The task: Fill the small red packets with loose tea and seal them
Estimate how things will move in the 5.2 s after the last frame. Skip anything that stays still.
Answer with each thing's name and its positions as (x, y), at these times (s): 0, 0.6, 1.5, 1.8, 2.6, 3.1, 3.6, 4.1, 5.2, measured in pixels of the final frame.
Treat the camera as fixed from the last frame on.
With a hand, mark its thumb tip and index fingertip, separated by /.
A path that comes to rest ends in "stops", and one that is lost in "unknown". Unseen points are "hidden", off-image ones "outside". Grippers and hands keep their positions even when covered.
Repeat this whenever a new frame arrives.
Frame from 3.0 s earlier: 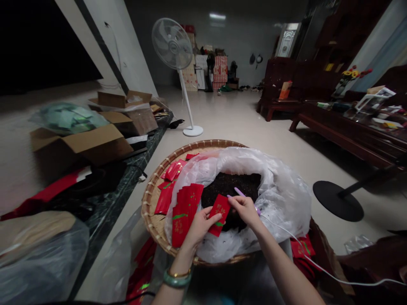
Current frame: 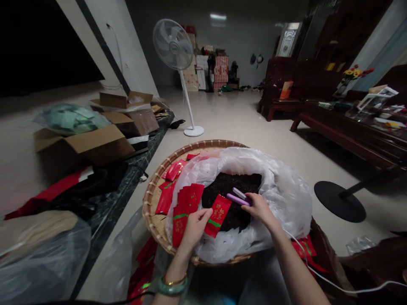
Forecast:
small red tea packet: (218, 216) (222, 224) hidden hidden hidden hidden hidden hidden hidden
small red tea packet: (181, 225) (181, 225) (184, 226) (182, 228) (220, 211) (218, 212) (216, 212) (219, 211) (210, 210)
left hand: (213, 210)/(216, 212) (221, 214)/(225, 220) (186, 212)/(182, 204) (180, 214)/(178, 208) (211, 221)/(218, 216) (211, 218)/(218, 213) (207, 210)/(204, 201) (212, 215)/(211, 200) (211, 214)/(207, 202)
right hand: (243, 205)/(243, 196) (228, 198)/(231, 207) (223, 204)/(219, 202) (223, 209)/(221, 206) (226, 208)/(226, 190) (229, 205)/(226, 199) (226, 209)/(223, 209) (227, 209)/(218, 210) unknown

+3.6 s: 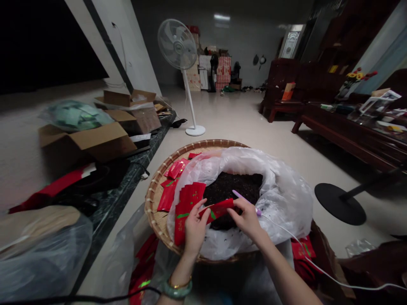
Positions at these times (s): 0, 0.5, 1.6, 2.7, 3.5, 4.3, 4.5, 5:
left hand: (209, 209)/(206, 200) (213, 213)/(213, 199) (212, 212)/(208, 201) (219, 213)/(216, 200) (220, 216)/(220, 211) (221, 216)/(216, 210) (221, 216)/(216, 211) (217, 213)/(210, 205)

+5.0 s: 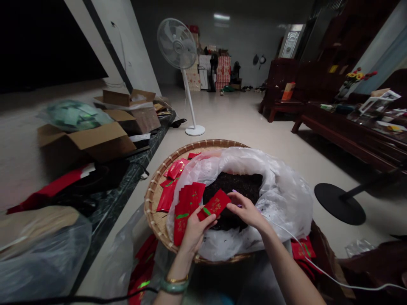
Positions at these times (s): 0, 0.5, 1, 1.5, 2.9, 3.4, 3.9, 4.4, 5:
purple handheld heat sealer: (237, 194) (237, 194) (238, 199) (239, 192) (232, 203) (233, 201) (233, 204) (241, 202) (237, 199)
small red tea packet: (214, 207) (218, 220) (216, 209) (215, 209) (219, 218) (219, 216) (220, 218) (221, 216) (224, 220)
left hand: (217, 214)/(210, 205) (218, 211)/(218, 209) (217, 207)/(218, 207) (214, 206)/(216, 210) (219, 210)/(224, 213) (219, 210)/(223, 214) (219, 210)/(224, 213) (219, 211)/(222, 215) (221, 211)/(225, 220)
right hand: (225, 206)/(225, 200) (222, 209)/(228, 213) (236, 199)/(236, 193) (240, 200)/(240, 189) (233, 210)/(231, 203) (234, 209)/(232, 202) (232, 210)/(231, 204) (242, 196)/(241, 191) (233, 201)/(233, 209)

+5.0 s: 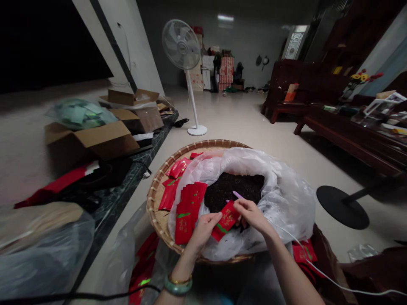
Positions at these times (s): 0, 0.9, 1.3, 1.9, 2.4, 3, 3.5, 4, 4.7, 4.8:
small red tea packet: (183, 225) (185, 224) (186, 204) (223, 213) stops
left hand: (222, 211)/(226, 220) (184, 212)/(181, 203) (178, 204)/(178, 198) (222, 219)/(220, 218) (225, 220)/(224, 213) (223, 220)/(222, 211) (223, 221)/(222, 212) (222, 221)/(222, 214) (215, 212)/(218, 221) (215, 213)/(219, 218)
right hand: (234, 201)/(234, 209) (233, 204)/(230, 202) (232, 207)/(228, 202) (233, 207)/(234, 191) (237, 205)/(236, 194) (236, 204)/(237, 193) (237, 205)/(237, 194) (238, 202)/(237, 200) (241, 206)/(238, 208) (237, 208)/(236, 205)

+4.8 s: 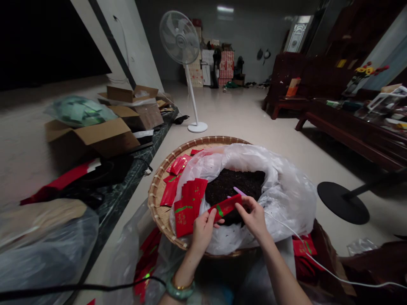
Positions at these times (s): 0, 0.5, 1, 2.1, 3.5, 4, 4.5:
left hand: (216, 209)/(220, 214) (217, 208)/(220, 214) (215, 209)/(216, 219) (223, 221)/(227, 204) (221, 216)/(219, 202) stops
right hand: (237, 203)/(237, 201) (235, 208)/(233, 206) (237, 204)/(228, 206) (232, 212)/(226, 217) unknown

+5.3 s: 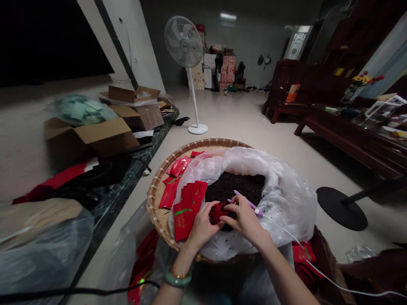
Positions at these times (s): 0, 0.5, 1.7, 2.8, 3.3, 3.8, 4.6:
left hand: (223, 219)/(220, 203) (218, 222)/(220, 213) (217, 209)/(216, 208) (222, 210)/(221, 206) (228, 222)/(225, 217) (225, 219)/(222, 213) (307, 274)/(295, 239)
right hand: (222, 217)/(222, 212) (236, 206)/(236, 210) (226, 209)/(230, 215) (228, 205)/(230, 208) (231, 204)/(232, 207) (232, 203)/(230, 205) (232, 195)/(231, 200)

